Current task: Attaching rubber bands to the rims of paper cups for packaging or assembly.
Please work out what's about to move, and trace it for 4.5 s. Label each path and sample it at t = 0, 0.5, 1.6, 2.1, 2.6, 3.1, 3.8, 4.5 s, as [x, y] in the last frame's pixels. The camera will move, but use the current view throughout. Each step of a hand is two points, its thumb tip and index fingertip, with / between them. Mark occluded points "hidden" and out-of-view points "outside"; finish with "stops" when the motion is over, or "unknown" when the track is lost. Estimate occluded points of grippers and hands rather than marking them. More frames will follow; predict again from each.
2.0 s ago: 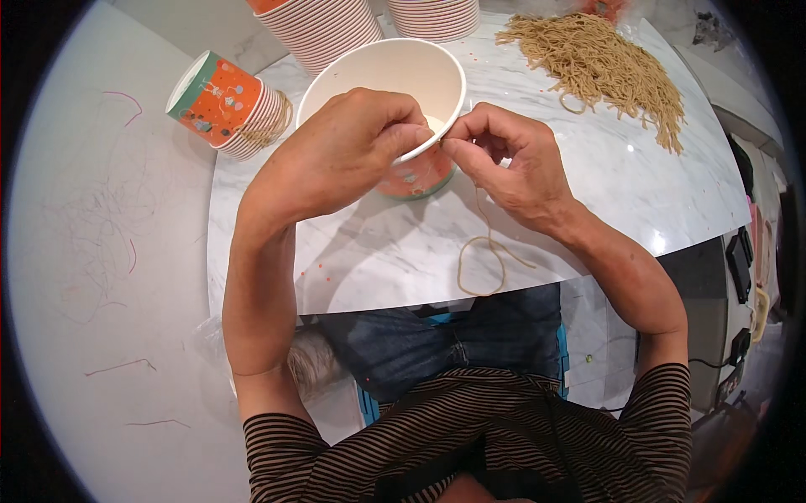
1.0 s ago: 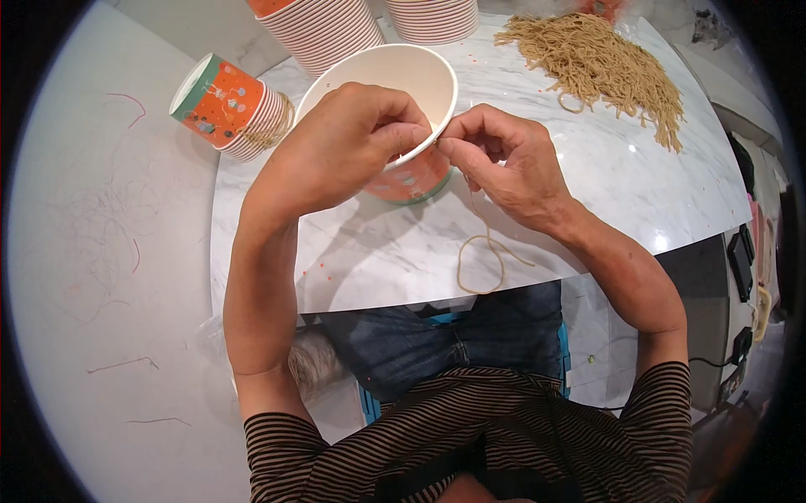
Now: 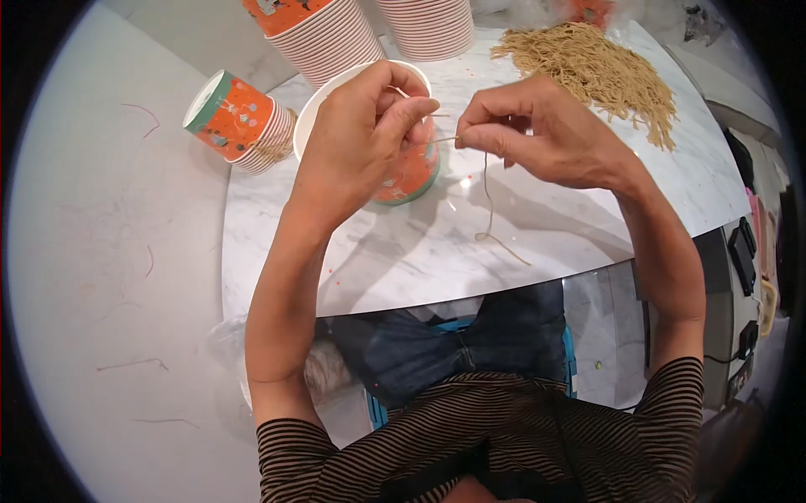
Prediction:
orange paper cup with white interior: [373, 128] [390, 118] [383, 131] [381, 135] [380, 137] [382, 136] [364, 136] [366, 133]
piece of tan twine: [486, 161] [472, 132] [474, 145] [472, 146] [471, 154] [466, 144] [459, 150] [458, 149]
left hand: [424, 102]/[420, 103] [440, 116]/[437, 133] [442, 107]/[435, 129] [442, 108]/[436, 131] [442, 112]/[436, 137] [434, 102]/[435, 113] [431, 128]/[425, 88] [440, 136]/[437, 97]
right hand: [467, 139]/[472, 145] [458, 103]/[461, 97] [456, 132]/[454, 109] [455, 131]/[451, 108] [458, 133]/[454, 117] [465, 125]/[468, 116] [456, 136]/[465, 130] [455, 126]/[452, 132]

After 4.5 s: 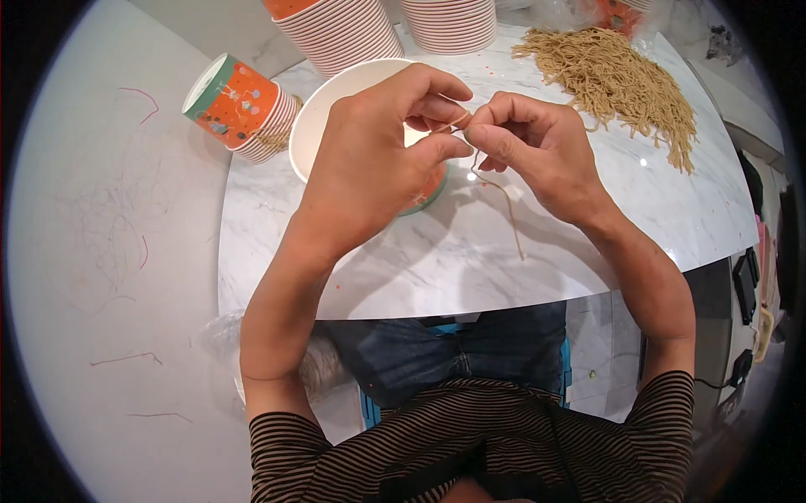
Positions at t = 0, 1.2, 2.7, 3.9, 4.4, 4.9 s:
piece of tan twine: [476, 158] [486, 165] [483, 170] [485, 171] [491, 160] [496, 164]
left hand: [458, 143]/[457, 99] [448, 128]/[456, 124] [440, 126]/[442, 138] [448, 119]/[445, 122] [436, 120]/[434, 113] [421, 119]/[422, 104]

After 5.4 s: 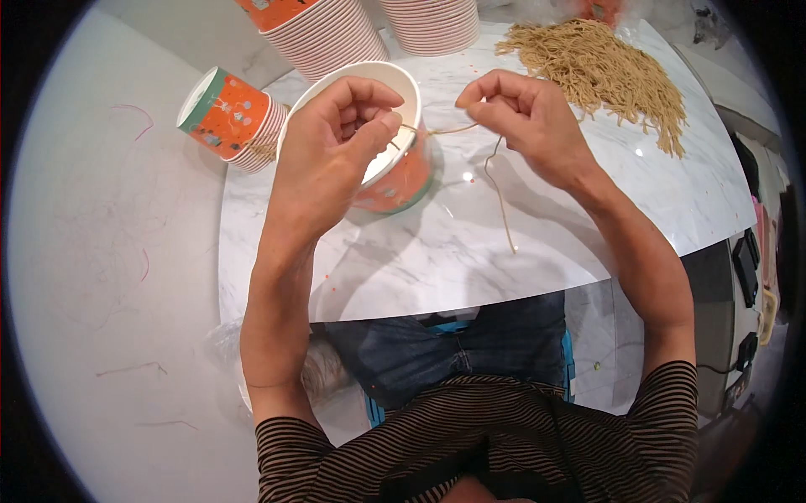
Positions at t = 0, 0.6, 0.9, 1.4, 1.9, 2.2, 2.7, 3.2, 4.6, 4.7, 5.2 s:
orange paper cup with white interior: [363, 133] [359, 143] [362, 138] [350, 144] [344, 144] [348, 148] [352, 137] [394, 127] [370, 111] [374, 106] [370, 101]
piece of tan twine: [496, 142] [494, 142] [505, 122] [498, 135] [452, 180] [434, 188] [438, 225] [600, 290] [458, 57] [463, 56] [469, 56]
left hand: [392, 120]/[394, 106] [433, 136]/[432, 116] [466, 149]/[460, 141] [433, 145]/[432, 139] [397, 167]/[395, 148] [393, 165]/[391, 131] [368, 158]/[370, 138] [327, 162]/[344, 152] [407, 178]/[408, 139] [469, 174]/[464, 122] [481, 154]/[484, 145]
right hand: [472, 114]/[464, 114] [478, 117]/[480, 137] [498, 91]/[497, 109] [513, 126]/[508, 125] [508, 195]/[479, 182] [477, 207]/[451, 190] [465, 254]/[457, 240] [612, 276]/[602, 281] [512, 52]/[477, 67] [517, 54]/[480, 70] [508, 62]/[473, 78]

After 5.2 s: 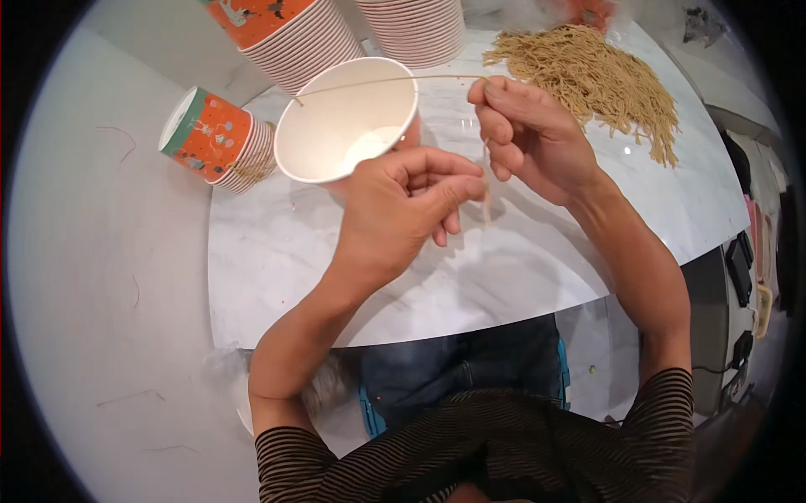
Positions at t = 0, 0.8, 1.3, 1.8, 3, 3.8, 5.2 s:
orange paper cup with white interior: [351, 128] [339, 139] [343, 139] [338, 141] [342, 135] [363, 140] [372, 146]
piece of tan twine: [456, 77] [436, 95] [446, 96] [419, 97] [403, 85] [419, 93] [432, 101]
left hand: [470, 182]/[472, 171] [463, 196]/[455, 174] [460, 185]/[473, 187] [455, 198]/[464, 211] [364, 165]/[358, 130] [390, 181]/[385, 141] [386, 164]/[402, 143]
right hand: [498, 82]/[461, 100] [481, 100]/[461, 124] [473, 106]/[456, 122] [446, 188]/[426, 170] [448, 150]/[454, 154] [442, 174]/[446, 172] [436, 176]/[437, 168]

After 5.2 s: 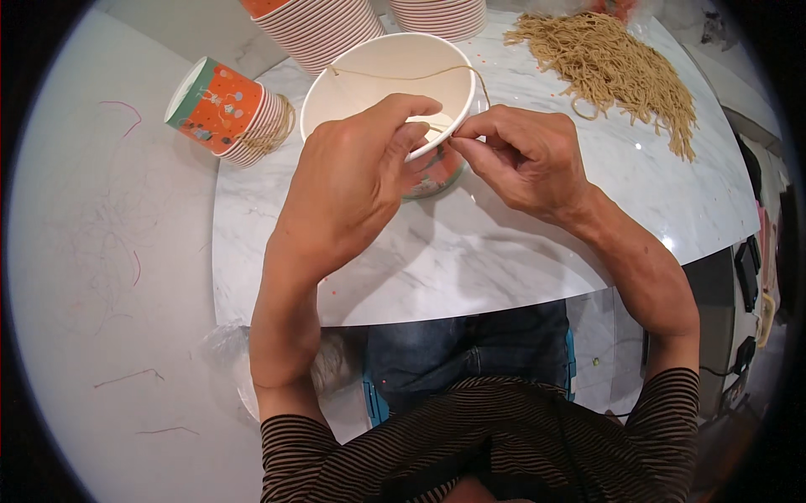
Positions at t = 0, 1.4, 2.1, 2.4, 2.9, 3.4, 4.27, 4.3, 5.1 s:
orange paper cup with white interior: [395, 111] [358, 127] [370, 86] [379, 68] [424, 79] [433, 85] [425, 90] stops
piece of tan twine: [461, 68] [435, 100] [458, 45] [477, 55] [468, 85] [473, 72] [497, 81] [498, 81] [485, 70]
left hand: [411, 128]/[427, 110] [416, 115]/[405, 112] [422, 87]/[418, 93] [434, 102]/[430, 108] [447, 77]/[445, 77] [459, 90]/[459, 99] [475, 102]/[474, 113] [473, 103]/[472, 112] [465, 102]/[464, 116]
right hand: [461, 145]/[463, 137] [456, 164]/[452, 156] [490, 90]/[488, 69] [487, 114]/[479, 87] [474, 122]/[471, 82] [501, 88]/[501, 80] [522, 72]/[511, 63] [523, 73]/[510, 65] [498, 103]/[495, 82]

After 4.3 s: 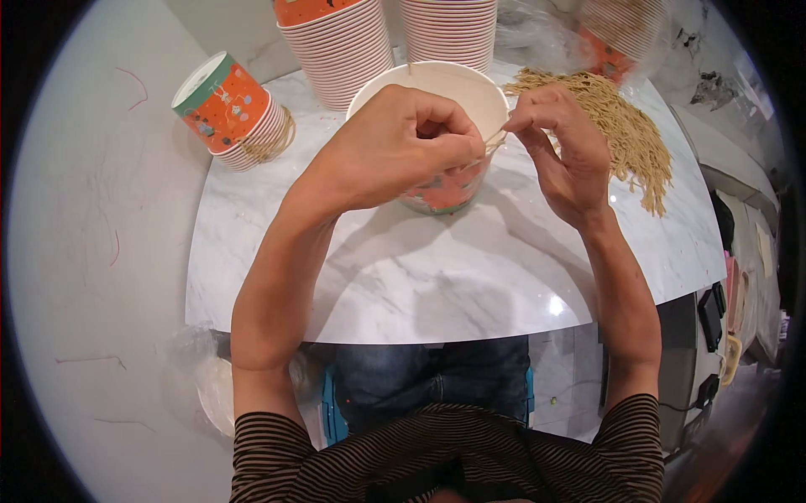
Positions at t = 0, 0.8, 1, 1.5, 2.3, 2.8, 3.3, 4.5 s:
orange paper cup with white interior: [435, 132] [432, 134] [432, 134] [428, 142] [425, 145] [431, 148] [434, 144] [439, 130]
piece of tan twine: [500, 135] [491, 123] [491, 123] [477, 136] [481, 122] stops
left hand: [476, 151]/[472, 159] [469, 150]/[464, 162] [467, 147]/[461, 158] [461, 171]/[464, 109] [471, 175]/[472, 126] [457, 167]/[463, 152] [461, 172]/[468, 154] [468, 174]/[469, 161]
right hand: [521, 129]/[513, 122] [495, 154]/[497, 135] [496, 155]/[499, 143] [490, 165]/[490, 156] [491, 171]/[497, 169] [491, 166]/[492, 152] [483, 175]/[483, 167] [488, 166]/[491, 160]

